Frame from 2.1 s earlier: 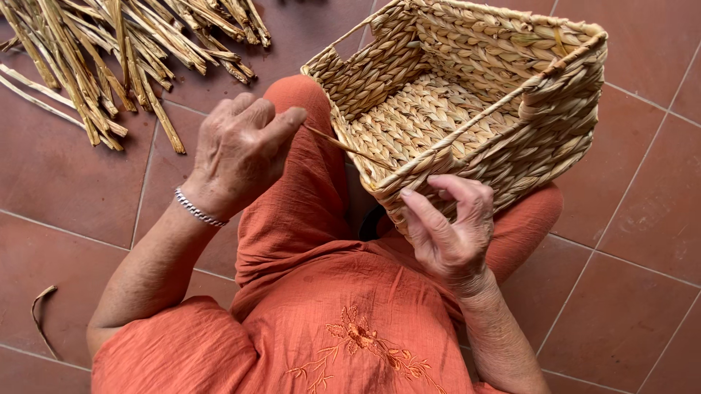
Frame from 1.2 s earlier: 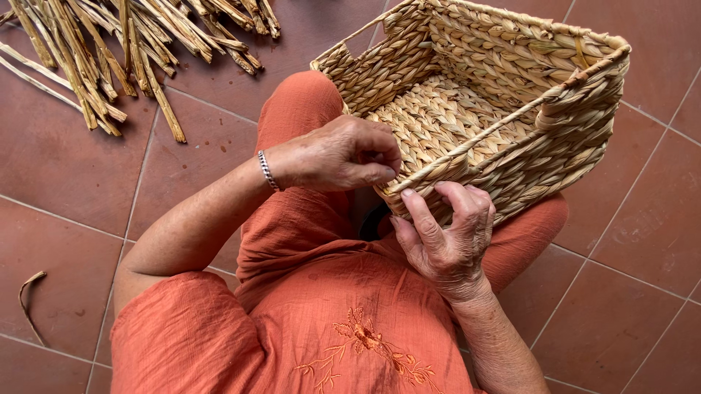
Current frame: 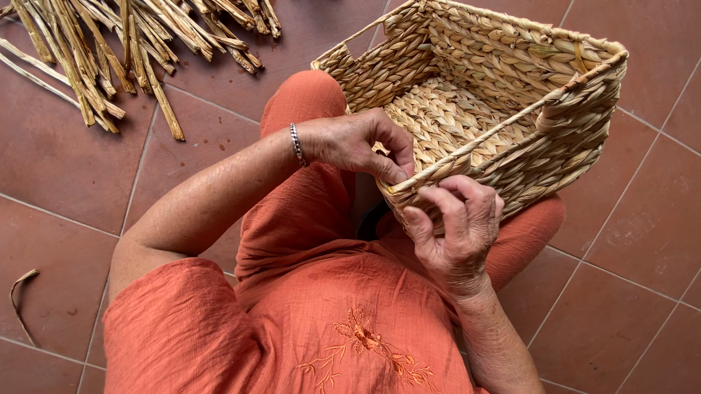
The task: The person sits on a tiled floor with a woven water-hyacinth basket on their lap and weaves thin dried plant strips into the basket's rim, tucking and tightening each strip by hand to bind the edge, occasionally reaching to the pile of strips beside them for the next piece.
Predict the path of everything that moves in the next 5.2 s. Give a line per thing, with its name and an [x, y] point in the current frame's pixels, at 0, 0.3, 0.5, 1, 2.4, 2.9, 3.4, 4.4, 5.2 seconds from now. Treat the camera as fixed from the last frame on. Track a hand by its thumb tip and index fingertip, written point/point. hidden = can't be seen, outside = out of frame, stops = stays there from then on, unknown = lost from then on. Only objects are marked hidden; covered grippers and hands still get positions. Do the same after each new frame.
woven water-hyacinth basket: [473, 112] [474, 112] [472, 113] [472, 118] [492, 110] [496, 151] [503, 142] stops
thin dried plant strip: hidden hidden [434, 211] [405, 235] [583, 191] [558, 180] [579, 154] [575, 178] [573, 180]
left hand: [404, 186]/[408, 181] [397, 206]/[404, 178] [399, 201]/[412, 150] [401, 201]/[409, 181] [443, 149]/[450, 133] [488, 149]/[503, 136] [520, 158]/[532, 136] [525, 172]/[527, 162] [521, 168]/[514, 167]
right hand: [403, 204]/[427, 186] [413, 196]/[423, 195] [462, 226]/[463, 229] [405, 313]/[406, 300] [637, 230]/[641, 223] [577, 212]/[600, 215] [571, 173]/[599, 174] [537, 193]/[550, 189] [541, 196]/[550, 193]

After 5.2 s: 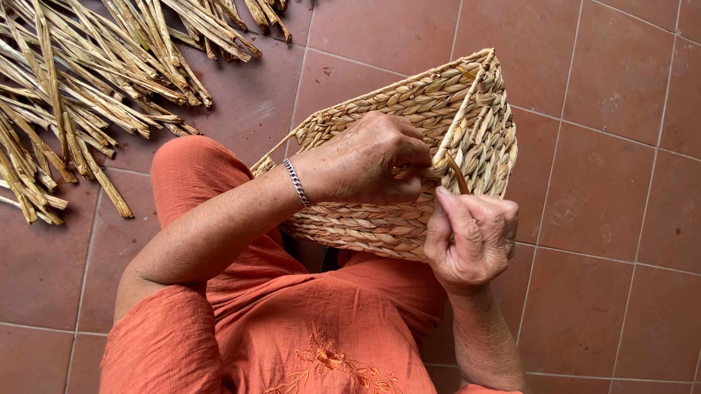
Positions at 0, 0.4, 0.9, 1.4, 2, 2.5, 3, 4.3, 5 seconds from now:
thin dried plant strip: [458, 175] [460, 175] [476, 160] [477, 159] [478, 157] [478, 165] [478, 161] hidden hidden
left hand: [419, 175]/[414, 175] [417, 179]/[409, 165] [434, 164]/[438, 165] [429, 167]/[429, 161] [432, 160]/[449, 155] [432, 166]/[446, 162] [438, 165]/[447, 164] [394, 163]/[389, 164] [409, 139]/[416, 136]
right hand: [439, 194]/[439, 190] [432, 194]/[431, 185] [447, 179]/[447, 172] [449, 185]/[443, 168] [448, 187]/[437, 168] [441, 186]/[450, 181] [440, 177]/[446, 174] [437, 175]/[464, 147] [432, 182]/[474, 149]

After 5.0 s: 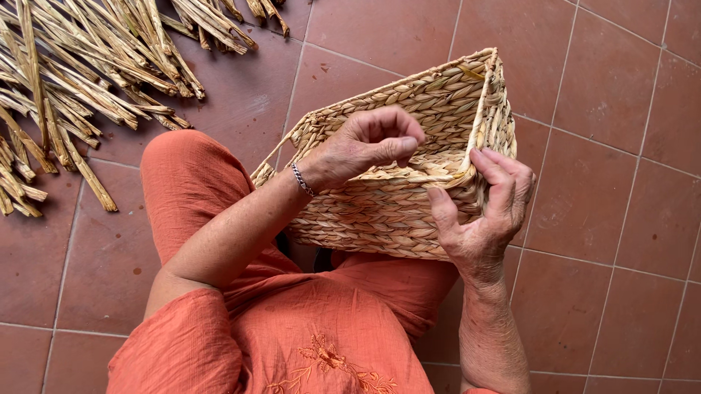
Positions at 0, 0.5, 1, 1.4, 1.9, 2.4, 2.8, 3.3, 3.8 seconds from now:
left hand: [410, 143]/[418, 141] [419, 170]/[423, 174] [424, 174]/[427, 179] [434, 177]/[434, 179] [432, 179]/[429, 180] [429, 201]/[438, 185] [445, 199]/[459, 184] [445, 197]/[456, 188] [442, 189]/[470, 163]
right hand: [433, 187]/[476, 156] [439, 186]/[477, 151] [431, 189]/[480, 158] [435, 190]/[480, 157] [436, 193]/[481, 157] [443, 188]/[463, 182] [466, 188]/[471, 196] [470, 194]/[477, 192] [471, 210]/[480, 220]

